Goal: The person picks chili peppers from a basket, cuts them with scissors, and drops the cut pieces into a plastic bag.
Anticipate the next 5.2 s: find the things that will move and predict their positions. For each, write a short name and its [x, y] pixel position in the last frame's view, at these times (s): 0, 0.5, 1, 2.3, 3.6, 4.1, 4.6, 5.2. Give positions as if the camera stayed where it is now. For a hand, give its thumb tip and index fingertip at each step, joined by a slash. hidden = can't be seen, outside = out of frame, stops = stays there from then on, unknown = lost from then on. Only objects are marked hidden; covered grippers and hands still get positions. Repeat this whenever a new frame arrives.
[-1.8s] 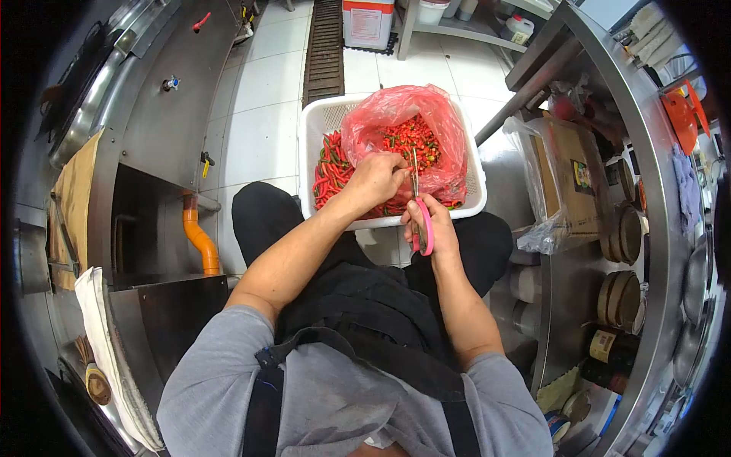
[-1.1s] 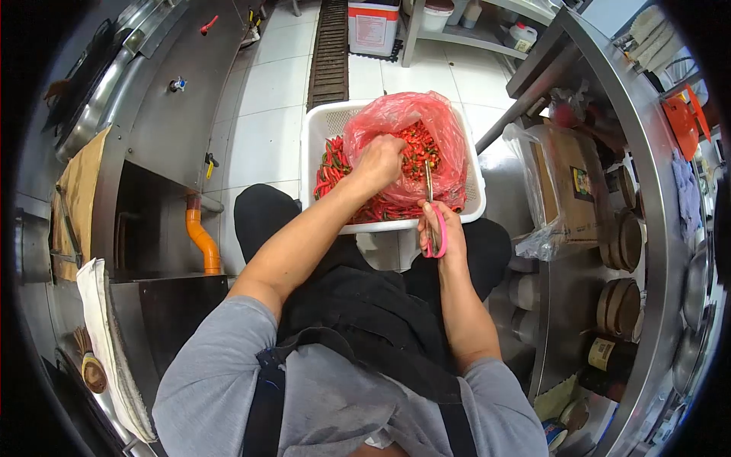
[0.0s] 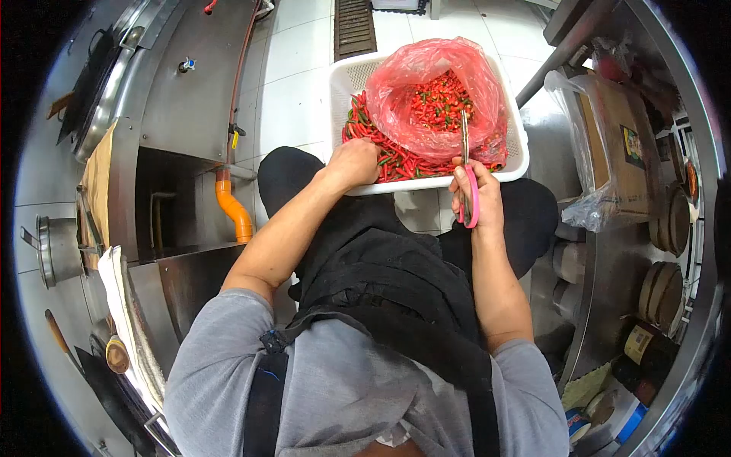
pink-handled scissors: [466, 168] [460, 173] [444, 177] [445, 161] [474, 171] [469, 176] [445, 190] [432, 175]
red chili pepper: hidden [382, 145] [423, 152] [431, 129] hidden hidden hidden hidden
green chili pepper: hidden hidden hidden hidden hidden hidden [390, 146] [419, 148]
left hand: [373, 165]/[371, 159] [379, 151]/[374, 148] [419, 155]/[415, 151] [425, 131]/[425, 126] [414, 106]/[406, 106] [379, 161]/[380, 154] [387, 144]/[387, 149] [414, 150]/[415, 146]
right hand: [454, 169]/[454, 162] [445, 177]/[447, 167] [428, 189]/[434, 168] [433, 159]/[433, 162] [462, 171]/[462, 168] [454, 182]/[457, 169] [430, 200]/[434, 184] [416, 184]/[419, 168]

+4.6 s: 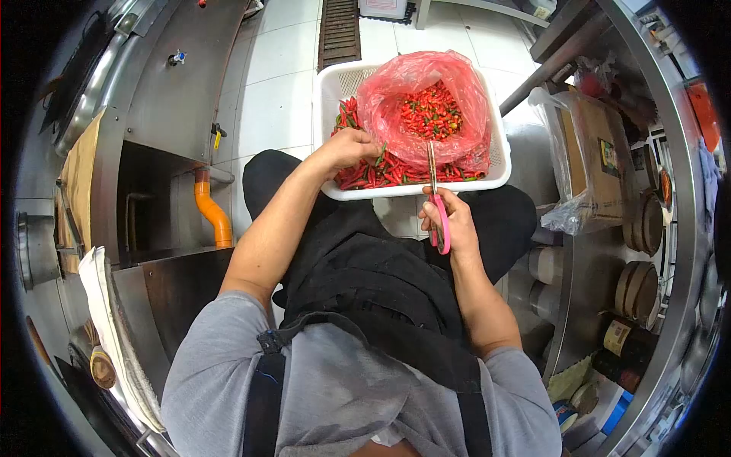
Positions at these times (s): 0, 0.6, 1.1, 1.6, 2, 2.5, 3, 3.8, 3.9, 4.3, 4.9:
pink-handled scissors: [435, 197] [425, 182] [433, 174] [434, 173] [433, 170] [463, 185] [457, 182] [427, 170] [429, 170] stops
green chili pepper: [382, 152] [413, 155] [413, 133] [417, 135] [424, 138] hidden hidden hidden hidden hidden hidden
left hand: [379, 151]/[378, 155] [409, 158]/[409, 154] [404, 137]/[403, 130] [411, 139]/[409, 133] [420, 140]/[418, 133] [384, 116]/[390, 105] [380, 162]/[380, 151] [403, 143]/[401, 140] [401, 137]/[399, 133] [416, 143]/[413, 140] [418, 143]/[415, 138]
right hand: [422, 205]/[424, 190] [411, 189]/[412, 174] [421, 175]/[420, 173] [421, 176]/[420, 172] [422, 171]/[421, 167] [455, 185]/[451, 179] [445, 186]/[446, 176] [414, 172]/[413, 169] [417, 174]/[416, 172] stops

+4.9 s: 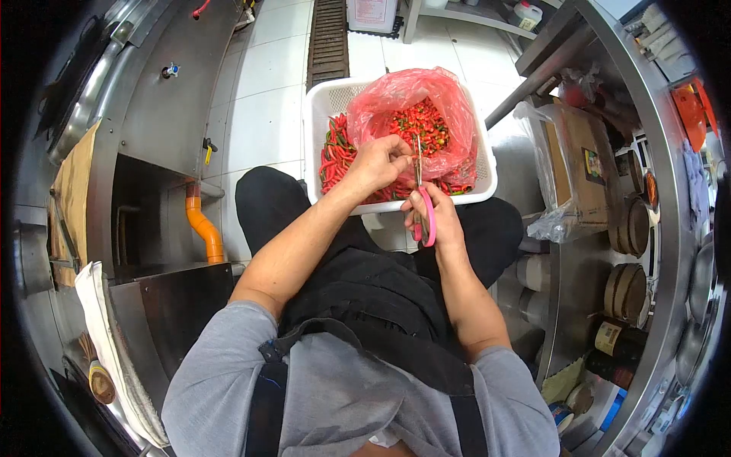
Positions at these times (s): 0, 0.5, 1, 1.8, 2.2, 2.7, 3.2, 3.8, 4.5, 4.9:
pink-handled scissors: [421, 190] [426, 183] [460, 199] [438, 206] [414, 205] [420, 189] [420, 188] [421, 189] [465, 199] [452, 193]
dark green-red chili pepper: hidden hidden hidden [372, 167] [402, 176] [399, 150] [407, 159] [412, 161] hidden hidden
left hand: [407, 160]/[404, 155] [408, 152]/[407, 148] [346, 131]/[350, 120] [369, 173]/[366, 163] [400, 184]/[401, 178] [388, 157]/[382, 154] [400, 162]/[396, 156] [409, 163]/[403, 159] [361, 123]/[359, 118] [334, 161]/[332, 161]
right hand: [410, 192]/[408, 186] [415, 180]/[415, 192] [449, 199]/[447, 193] [424, 216]/[426, 199] [400, 216]/[402, 198] [408, 192]/[408, 189] [408, 192]/[407, 187] [410, 192]/[411, 189] [455, 199]/[452, 191] [439, 196]/[441, 187]

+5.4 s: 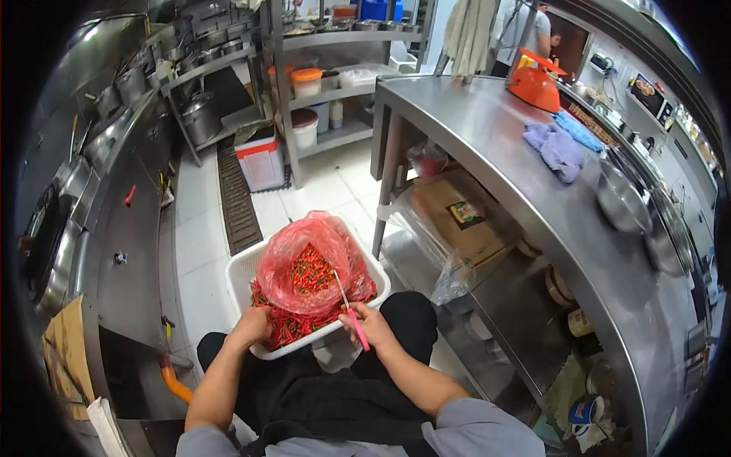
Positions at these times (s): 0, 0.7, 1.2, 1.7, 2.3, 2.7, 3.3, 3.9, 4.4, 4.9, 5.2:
pink-handled scissors: [349, 311] [350, 314] [348, 314] [346, 313] [347, 313] [347, 313] [347, 314] [347, 314] [348, 314] [350, 321] [333, 333]
left hand: [267, 322]/[268, 319] [271, 321]/[269, 316] [269, 321]/[268, 316] [276, 317]/[272, 316] [281, 320]/[276, 320] [280, 319]/[277, 321] [281, 321]/[278, 321] [282, 321]/[278, 323] [277, 317]/[276, 317] [277, 305]/[276, 306] [291, 295]/[292, 295]
right hand: [339, 317]/[341, 309] [339, 320]/[343, 313] [338, 321]/[342, 312] [336, 321]/[342, 310] [337, 321]/[342, 311] [337, 320]/[344, 310] [337, 320]/[342, 313] [337, 320]/[342, 313] [337, 322]/[342, 312] [337, 326]/[340, 313] [326, 343]/[324, 327]

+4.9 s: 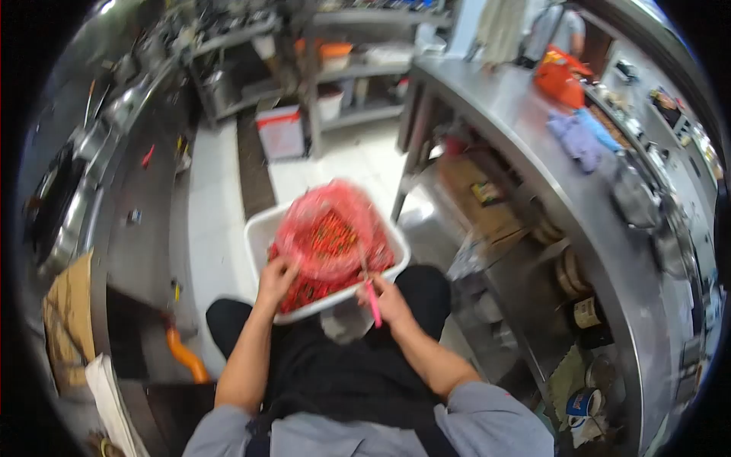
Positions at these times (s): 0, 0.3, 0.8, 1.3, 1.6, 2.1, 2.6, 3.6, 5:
pink-handled scissors: [369, 287] [353, 296] [345, 278] [346, 280] [350, 287] [347, 282] [354, 290] [374, 277] [365, 278]
left hand: [297, 266]/[295, 268] [313, 255]/[314, 256] [321, 259]/[319, 259] [327, 263]/[327, 263] [320, 261]/[319, 261] [328, 264]/[324, 264] [321, 264]/[320, 265] [289, 245]/[286, 243] [306, 250]/[305, 247]
right hand: [357, 291]/[360, 278] [346, 306]/[343, 290] [333, 282]/[337, 281] [336, 286]/[339, 279] [341, 292]/[343, 290] [337, 288]/[339, 282] [346, 296]/[347, 291] [364, 281]/[366, 276] [355, 286]/[358, 276]

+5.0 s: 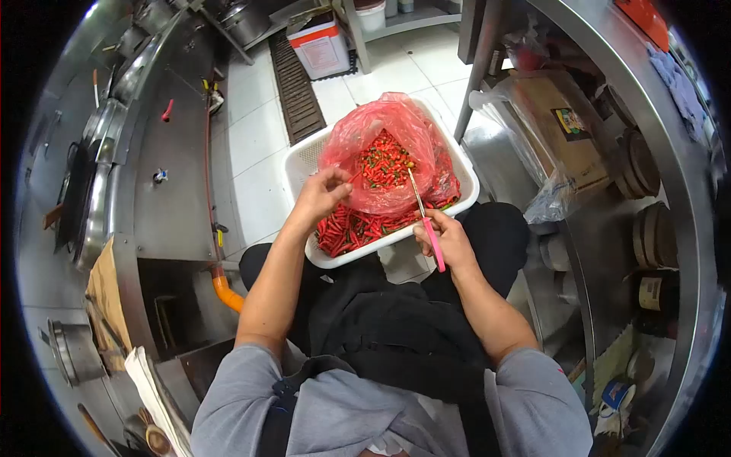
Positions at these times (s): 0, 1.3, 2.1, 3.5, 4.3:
pink-handled scissors: [425, 219] [394, 218] [387, 214] [407, 228] [382, 225]
red chili pepper: [353, 179] [373, 185] [364, 184] hidden hidden
left hand: [352, 186]/[350, 181] [365, 188]/[366, 187] [361, 185]/[358, 181] [346, 223]/[339, 219] [350, 208]/[351, 201]
right hand: [413, 230]/[417, 215] [384, 224]/[388, 223] [377, 220]/[381, 219] [394, 237]/[399, 224] [369, 236]/[378, 222]

